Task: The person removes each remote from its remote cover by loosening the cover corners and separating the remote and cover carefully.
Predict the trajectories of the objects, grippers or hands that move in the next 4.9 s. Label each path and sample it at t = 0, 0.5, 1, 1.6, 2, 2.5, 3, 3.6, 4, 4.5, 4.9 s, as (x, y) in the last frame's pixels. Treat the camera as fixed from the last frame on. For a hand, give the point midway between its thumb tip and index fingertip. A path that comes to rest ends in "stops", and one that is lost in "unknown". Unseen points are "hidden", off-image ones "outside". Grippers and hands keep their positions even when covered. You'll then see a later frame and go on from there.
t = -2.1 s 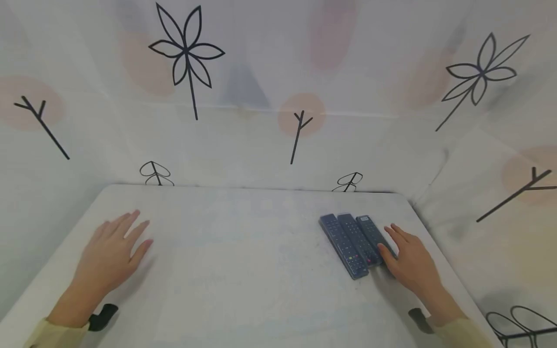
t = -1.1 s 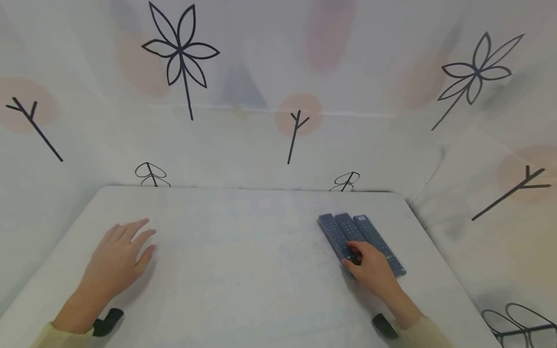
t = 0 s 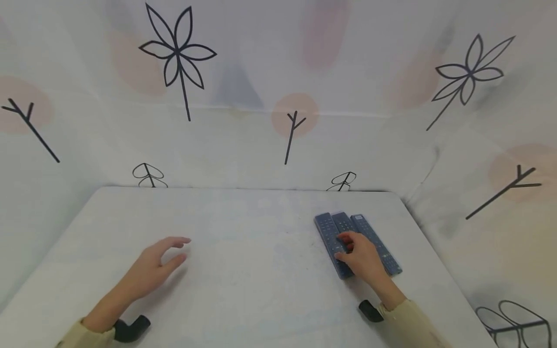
black remote control: (334, 246) (333, 246) (333, 246) (314, 253) (298, 262) (288, 270) (280, 277) (277, 272) (275, 267) stops
translucent silicone remote cover: (334, 246) (333, 246) (333, 246) (314, 253) (298, 262) (288, 270) (280, 277) (277, 272) (275, 267) stops
left hand: (195, 248) (197, 249) (199, 250) (223, 255) (238, 254) (254, 250) (260, 249) (260, 247) (256, 244) stops
right hand: (347, 248) (344, 246) (345, 246) (328, 252) (312, 260) (301, 269) (294, 275) (290, 275) (290, 270) (288, 276) (291, 273)

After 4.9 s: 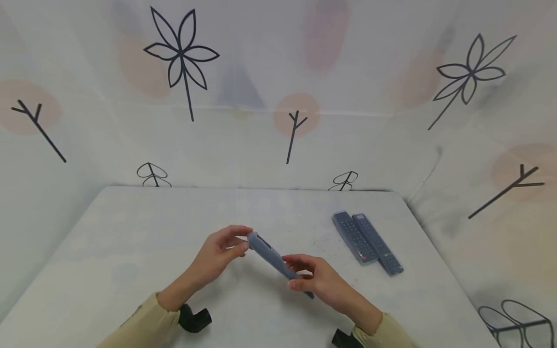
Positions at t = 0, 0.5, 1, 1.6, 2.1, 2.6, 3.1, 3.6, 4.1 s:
black remote control: (278, 263) (278, 260) (269, 262) (268, 255) (265, 253) (269, 249) stops
translucent silicone remote cover: (278, 263) (278, 260) (269, 262) (268, 256) (265, 255) (269, 253) stops
left hand: (259, 239) (264, 236) (259, 230) (262, 228) (267, 229) (273, 231) (278, 232) stops
right hand: (292, 271) (287, 268) (282, 264) (283, 258) (285, 235) stops

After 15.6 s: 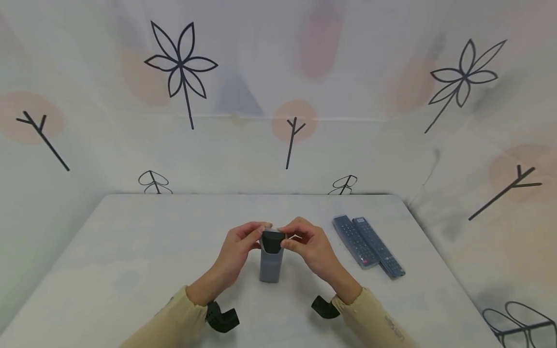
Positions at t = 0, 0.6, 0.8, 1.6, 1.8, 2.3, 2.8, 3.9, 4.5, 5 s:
left hand: (274, 228) (274, 229) (274, 232) (273, 235) (273, 236) (272, 237) (270, 240) (269, 239) (269, 244) (270, 246)

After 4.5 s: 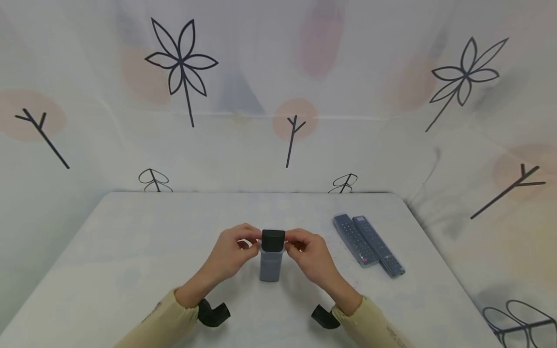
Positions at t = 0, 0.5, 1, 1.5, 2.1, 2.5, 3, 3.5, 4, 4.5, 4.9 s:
left hand: (269, 242) (270, 245) (270, 247) (269, 252) (269, 259) (268, 261) (268, 267) stops
right hand: (290, 243) (289, 244) (289, 247) (288, 254) (287, 260) (287, 261) (287, 267) (287, 269) stops

